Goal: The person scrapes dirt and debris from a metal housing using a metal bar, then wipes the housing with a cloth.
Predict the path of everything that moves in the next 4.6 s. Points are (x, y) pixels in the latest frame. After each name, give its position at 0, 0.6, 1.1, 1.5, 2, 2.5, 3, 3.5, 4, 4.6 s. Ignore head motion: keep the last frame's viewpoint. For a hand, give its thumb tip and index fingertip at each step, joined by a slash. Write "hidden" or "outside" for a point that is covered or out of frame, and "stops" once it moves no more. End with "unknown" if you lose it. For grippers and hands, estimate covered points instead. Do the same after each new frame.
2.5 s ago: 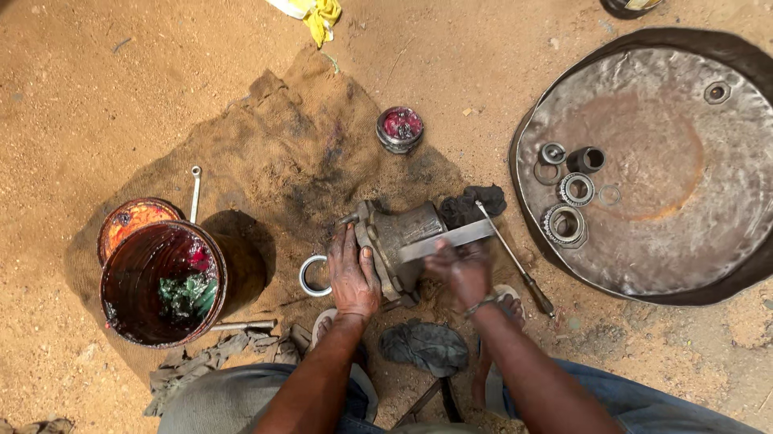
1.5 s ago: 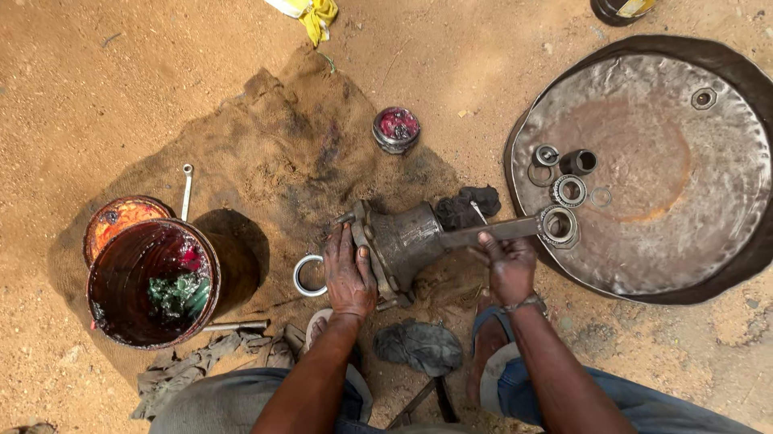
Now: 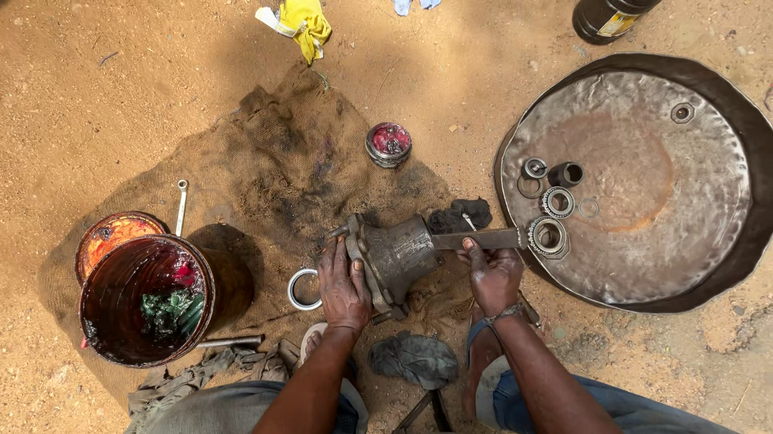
metal hub housing: (389, 259) (395, 255) (392, 259) (391, 252) (390, 255) (392, 256) (389, 253) (382, 243) (384, 202) (397, 191)
flat metal bar: (477, 240) (480, 252) (467, 249) (447, 255) (436, 260) (478, 249) (423, 268) (435, 243) (421, 217) (453, 212)
left hand: (357, 260)/(340, 236) (359, 259)/(342, 237) (357, 257)/(340, 236) (355, 257)/(340, 235) (354, 256)/(337, 234) (355, 255)/(339, 233) (349, 244)/(336, 223) (353, 212)/(341, 195) (354, 193)/(347, 183) (388, 217)/(385, 187)
right hand: (469, 244)/(471, 243) (471, 254)/(474, 249) (454, 254)/(458, 252) (444, 261)/(441, 260) (440, 269)/(441, 260) (467, 253)/(464, 249) (428, 271)/(424, 269) (431, 250)/(433, 245) (416, 221)/(419, 218) (445, 212)/(447, 210)

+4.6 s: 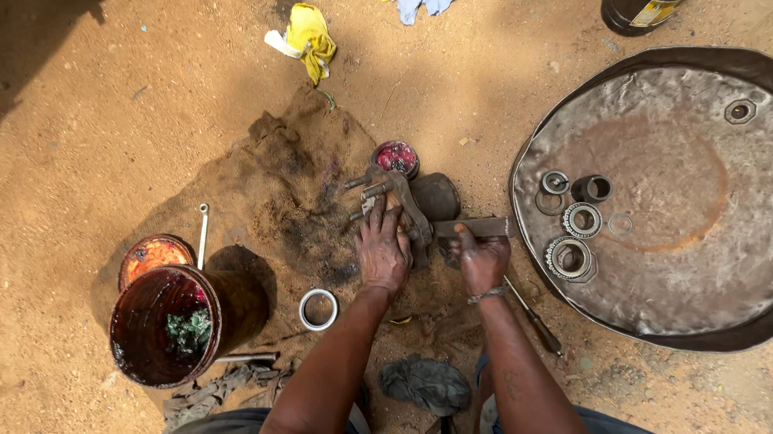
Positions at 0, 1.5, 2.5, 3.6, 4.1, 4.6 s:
metal hub housing: (409, 210) (402, 183) (353, 219) (391, 210) (376, 217) (370, 222)
flat metal bar: (472, 228) hidden (413, 253) (472, 188) (435, 178) (386, 182)
small metal cap with red grease: (395, 160) (385, 137) (341, 118) stops
left hand: (401, 237)/(398, 206) (374, 140)/(369, 139) (321, 218)/(291, 191) (359, 195)/(343, 175) (330, 208)/(323, 193) (331, 206)/(324, 190)
right hand: (461, 230)/(464, 228) (392, 211)/(423, 181) (313, 312)/(329, 241) (468, 189)/(481, 175) (421, 177)/(432, 174) (390, 178)/(397, 170)

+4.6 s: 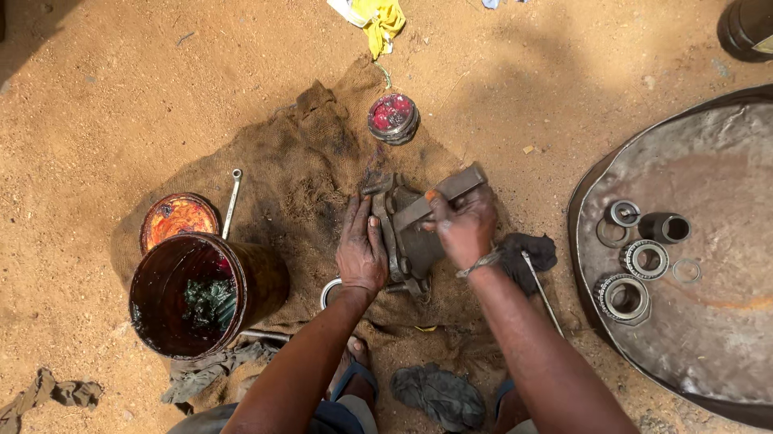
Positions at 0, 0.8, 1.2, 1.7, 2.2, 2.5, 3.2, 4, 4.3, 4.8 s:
metal hub housing: (411, 235) (418, 225) (417, 219) (416, 225) (412, 224) (414, 221) (418, 217) (418, 219) (417, 216) (417, 210)
flat metal bar: (438, 198) (448, 222) (475, 210) (446, 228) (451, 209) (449, 219) (432, 260) (447, 254) (447, 267) (425, 259)
right hand: (441, 190)/(450, 183) (453, 216)/(455, 213) (473, 213)/(477, 208) (446, 221)/(455, 212) (455, 206)/(459, 200) (451, 211)/(455, 211) (418, 262)/(424, 244) (430, 248)/(429, 242) (433, 257)/(433, 254) (412, 252)/(409, 239)

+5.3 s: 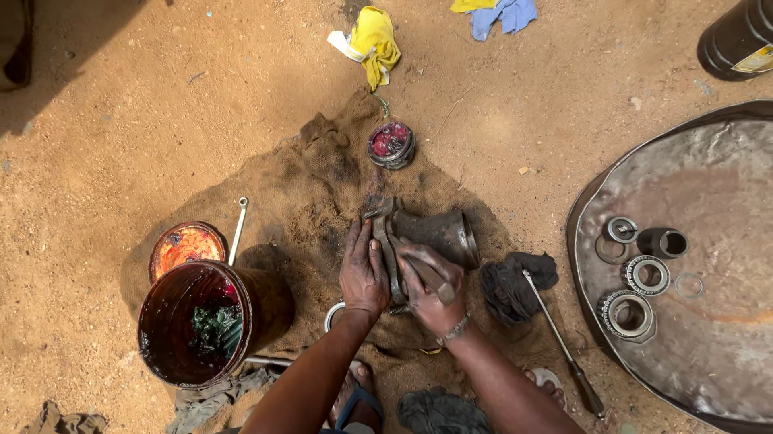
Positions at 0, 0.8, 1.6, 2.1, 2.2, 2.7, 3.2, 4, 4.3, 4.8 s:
flat metal bar: (423, 272) (424, 189) (435, 206) (448, 250) (446, 252) (451, 237) (470, 249) (458, 264) (462, 257) (466, 256)
right hand: (407, 268)/(403, 257) (412, 186)/(419, 179) (416, 204)/(420, 202) (428, 252)/(430, 241) (429, 261)/(431, 251) (468, 273)/(468, 246) (472, 278)/(475, 263) (459, 287)/(457, 283) stops

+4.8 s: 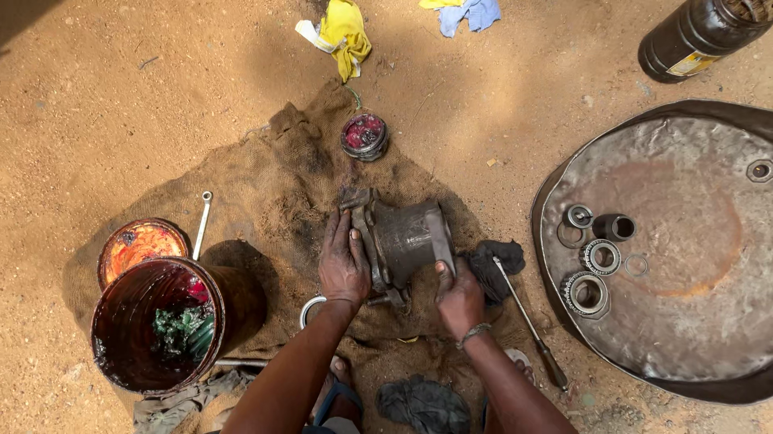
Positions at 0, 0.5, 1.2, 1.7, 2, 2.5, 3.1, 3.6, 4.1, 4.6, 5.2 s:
flat metal bar: (442, 247) (438, 260) (427, 305) (420, 281) (433, 279) (439, 262) (441, 232) (486, 261) (457, 264) (433, 251) (430, 258)
right hand: (433, 278)/(431, 275) (435, 289)/(436, 279) (435, 329)/(433, 299) (425, 309)/(423, 284) (439, 299)/(436, 269) (443, 287)/(442, 259) (442, 256)/(442, 240) (494, 277)/(496, 263) (473, 273)/(477, 261) (450, 254)/(454, 246) (441, 257)/(448, 248)

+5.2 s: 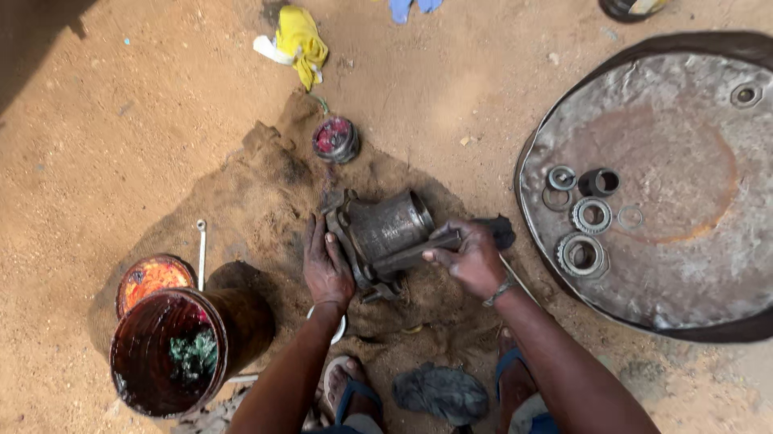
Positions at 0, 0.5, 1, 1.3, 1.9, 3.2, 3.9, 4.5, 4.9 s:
metal hub housing: (378, 235) (382, 246) (383, 240) (380, 242) (385, 242) (403, 267) (410, 273) (413, 280) (417, 280)
flat metal bar: (417, 252) (460, 243) (438, 260) (438, 264) (438, 261) (523, 274) (523, 274) (526, 281) (525, 255)
left hand: (332, 234)/(324, 215) (329, 233)/(323, 216) (332, 236)/(323, 217) (331, 238)/(323, 219) (334, 243)/(326, 224) (305, 248)/(306, 238) (362, 279)/(353, 264) (363, 284)/(355, 269) (367, 279)/(360, 264)
right hand: (431, 248)/(437, 239) (460, 240)/(464, 232) (451, 266)/(454, 255) (448, 266)/(455, 260) (454, 265)/(462, 258) (441, 194)/(434, 195) (458, 232)/(448, 233) (520, 279)/(543, 281) (537, 247)/(541, 239)

